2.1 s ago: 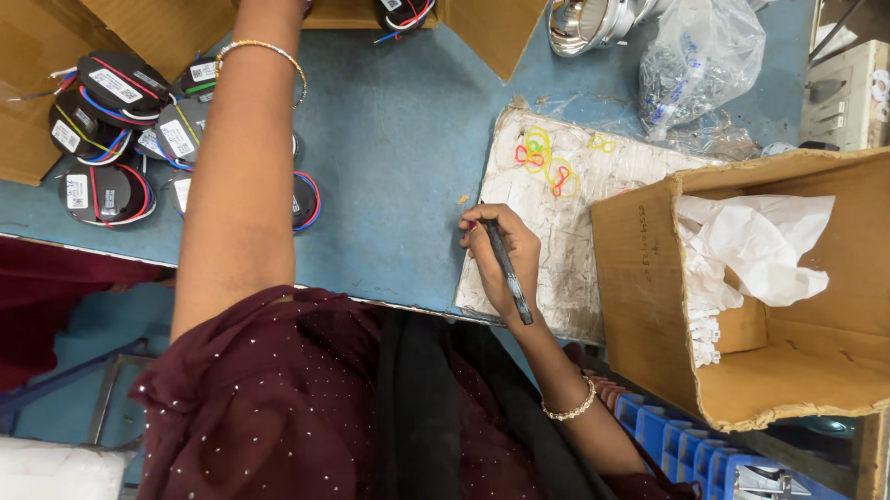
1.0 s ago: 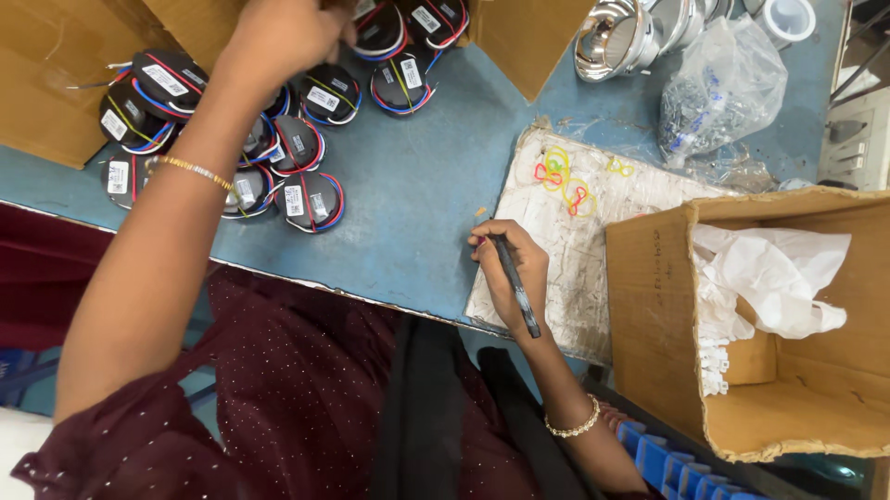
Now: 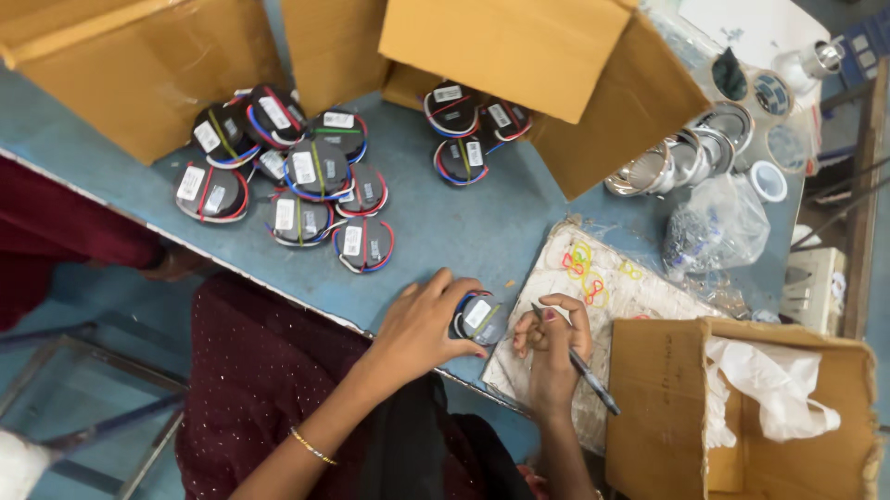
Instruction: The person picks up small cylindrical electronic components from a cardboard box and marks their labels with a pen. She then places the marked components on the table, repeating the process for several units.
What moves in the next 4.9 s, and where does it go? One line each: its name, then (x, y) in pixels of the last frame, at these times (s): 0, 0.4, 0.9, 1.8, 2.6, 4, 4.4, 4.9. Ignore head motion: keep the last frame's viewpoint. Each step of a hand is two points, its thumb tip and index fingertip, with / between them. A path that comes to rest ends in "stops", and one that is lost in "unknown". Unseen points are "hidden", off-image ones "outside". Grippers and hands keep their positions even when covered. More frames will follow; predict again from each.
black marker pen: (576, 360) (550, 368) (541, 369) (540, 374) (535, 370) (576, 357) (581, 357) (583, 363)
round black component with yellow-green band: (480, 318) (477, 321) (473, 320) (473, 321) (474, 322) (346, 214) stops
round black component with red band: (451, 108) (451, 108) (451, 108) (451, 108) (451, 108) (451, 108) (480, 100) (500, 115)
left hand: (481, 360)/(479, 288) (473, 354)/(482, 300) (474, 354)/(476, 306) (470, 352)/(472, 304) (473, 351)/(472, 304) (368, 245)/(313, 169) (494, 127)/(459, 106) (522, 144)/(469, 107)
right hand: (551, 311)/(541, 300) (496, 332)/(506, 328) (492, 333)/(502, 332) (490, 332)/(503, 332) (491, 326)/(504, 328) (535, 315)/(541, 317) (540, 313)/(546, 317) (543, 319)/(549, 321)

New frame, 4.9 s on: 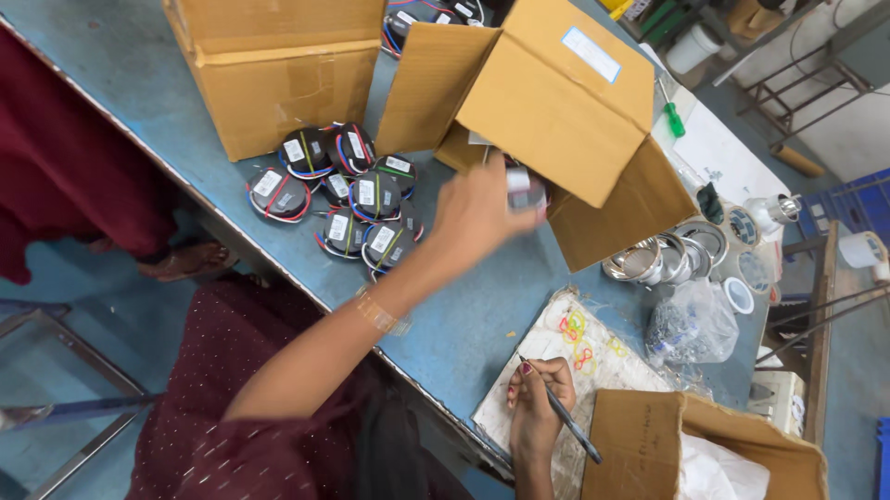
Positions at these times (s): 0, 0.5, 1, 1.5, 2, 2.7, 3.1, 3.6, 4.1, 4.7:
black marker pen: (560, 410) (540, 412) (522, 415) (515, 417) (516, 419) (512, 417) (512, 418) (569, 408) (578, 402) (574, 402)
round black component with red band: (521, 189) (473, 366) (471, 369) (470, 366) (471, 366) (469, 367) (471, 368) (457, 317) (380, 183) (376, 187)
round black component with yellow band: (484, 216) (484, 216) (484, 216) (484, 216) (484, 216) (484, 216) (484, 216) (484, 216) (484, 216) (483, 264)
left hand: (537, 213)/(499, 178) (476, 405)/(470, 326) (473, 393)/(461, 347) (471, 390)/(459, 346) (471, 392)/(460, 344) (469, 394)/(458, 345) (471, 394)/(460, 345) (462, 348)/(437, 286) (404, 201)/(342, 140) (505, 289)/(477, 244)
right hand: (529, 365)/(534, 368) (501, 372)/(507, 368) (481, 374)/(489, 376) (476, 371)/(486, 374) (478, 370)/(486, 374) (477, 365)/(488, 372) (479, 366)/(489, 373) (542, 360)/(549, 369) stops

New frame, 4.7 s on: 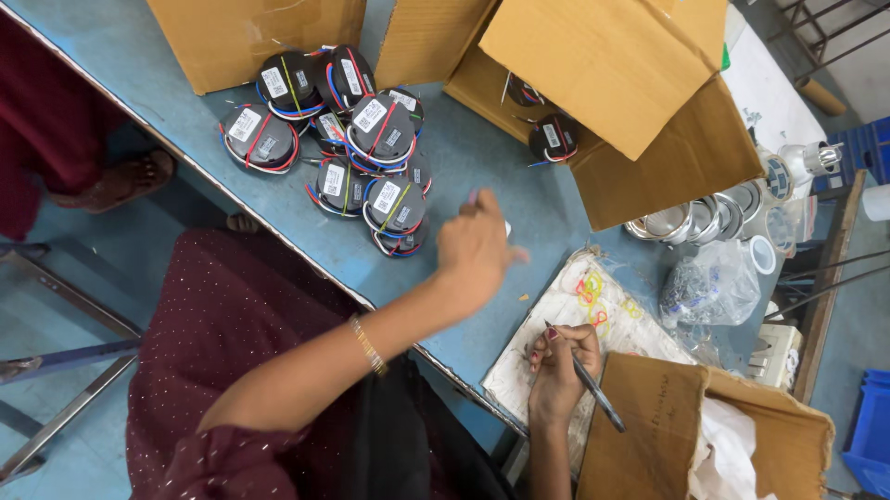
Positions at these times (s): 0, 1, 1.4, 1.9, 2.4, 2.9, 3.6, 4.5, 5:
black marker pen: (585, 378) (530, 378) (522, 381) (521, 382) (524, 380) (522, 382) (581, 384) (600, 390) (534, 390)
round black component with yellow band: (494, 226) (467, 330) (469, 330) (470, 333) (469, 332) (473, 334) (457, 232) (447, 192) (447, 192)
round black component with red band: (553, 137) (553, 137) (553, 137) (553, 137) (553, 137) (553, 137) (553, 137) (513, 285) (466, 340)
left hand: (517, 255)/(489, 204) (462, 364)/(476, 316) (463, 360)/(477, 310) (461, 362)/(478, 311) (462, 364)/(476, 315) (463, 364)/(479, 315) (457, 264)/(450, 207) (520, 314)/(506, 278) (451, 375)/(482, 323)
right hand: (555, 330)/(561, 336) (477, 342)/(486, 340) (474, 344)/(484, 342) (474, 341)/(485, 340) (477, 337)/(489, 337) (479, 335)/(492, 335) (546, 337)/(558, 346) (573, 338)/(578, 346) (479, 351)/(489, 348)

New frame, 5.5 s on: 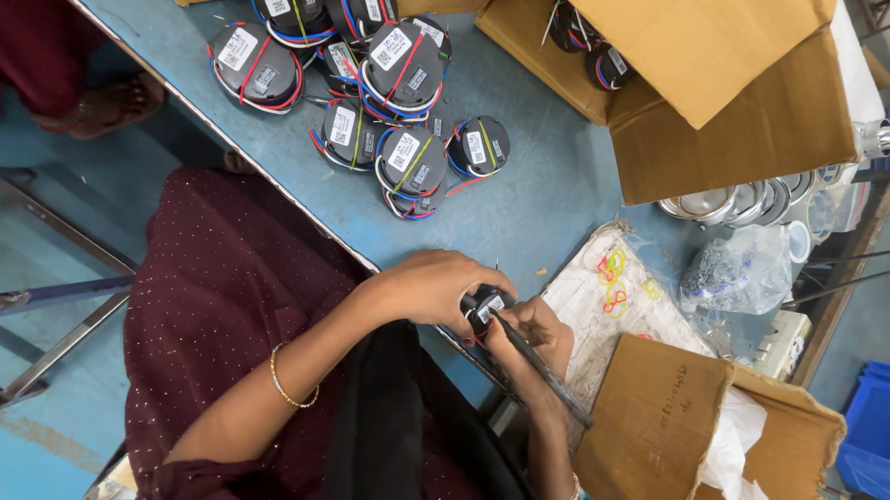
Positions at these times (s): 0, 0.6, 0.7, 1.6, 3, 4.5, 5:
black marker pen: (542, 369) (540, 372) (539, 373) (550, 371) (614, 368) (615, 367) (596, 374)
round black component with red band: (488, 310) (487, 311) (486, 311) (487, 312) (491, 184) stops
round black component with coloured wires: hidden hidden hidden hidden hidden (560, 246) (506, 308)
round black component with green band: (612, 67) (612, 67) (612, 67) (612, 67) hidden (588, 190) (588, 190)
right hand: (493, 321)/(503, 323) (493, 321)/(505, 323) (492, 320)/(505, 323) (507, 318)/(518, 321) (580, 313)/(591, 317) (588, 311)/(594, 316) (552, 322)/(563, 318)

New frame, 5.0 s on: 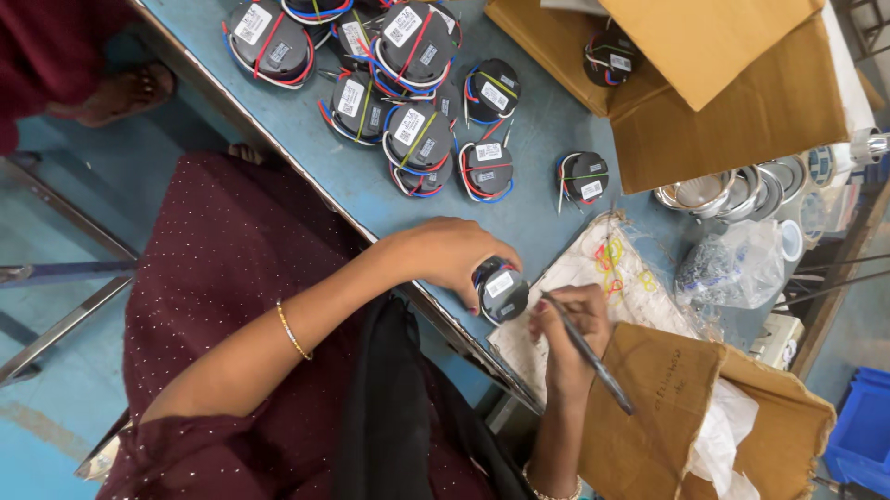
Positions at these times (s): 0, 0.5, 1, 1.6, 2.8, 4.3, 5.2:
black marker pen: (588, 354) (552, 352) (546, 355) (545, 353) (578, 359) (609, 355) (572, 333)
round black component with coloured wires: (501, 290) (496, 297) (496, 296) (497, 294) (500, 295) (495, 117) (495, 117)
round black component with green band: (584, 176) (584, 176) (584, 176) (584, 176) (584, 176) (574, 194) (514, 282)
left hand: (469, 313)/(513, 270) (464, 322)/(509, 282) (465, 321)/(510, 283) (466, 320)/(510, 281) (471, 317)/(511, 277) (553, 202)/(564, 175) (512, 316)/(526, 254)
right hand: (545, 304)/(556, 300) (506, 308)/(516, 310) (503, 307)/(515, 310) (507, 304)/(519, 307) (544, 302)/(554, 306) (584, 300)/(589, 307) (530, 285)/(540, 287)

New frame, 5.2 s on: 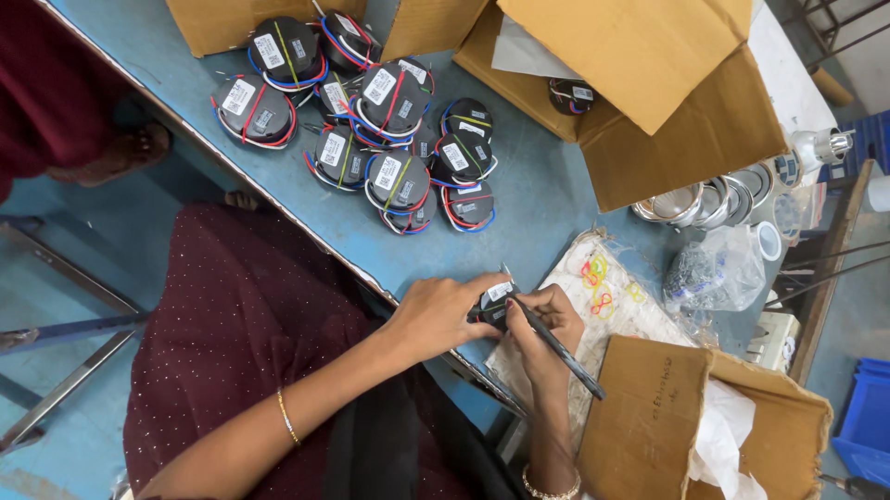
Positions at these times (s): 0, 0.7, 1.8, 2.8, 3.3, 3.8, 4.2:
black marker pen: (556, 347) (543, 340) (538, 340) (566, 347) (589, 358) (577, 338) (565, 326)
round black component with green band: (496, 303) (488, 297) (486, 297) (490, 297) (489, 288) (271, 126) (286, 122)
left hand: (498, 336)/(505, 275) (495, 329)/(492, 273) (495, 330)/(488, 273) (495, 332)/(487, 266) (501, 323)/(482, 249) (295, 130)/(256, 95) (258, 88)/(259, 82)
right hand: (514, 304)/(522, 306) (499, 300)/(507, 303) (498, 296)/(508, 302) (527, 299)/(535, 304) (559, 304)/(564, 309) (553, 301)/(560, 303) (547, 300)/(552, 303)

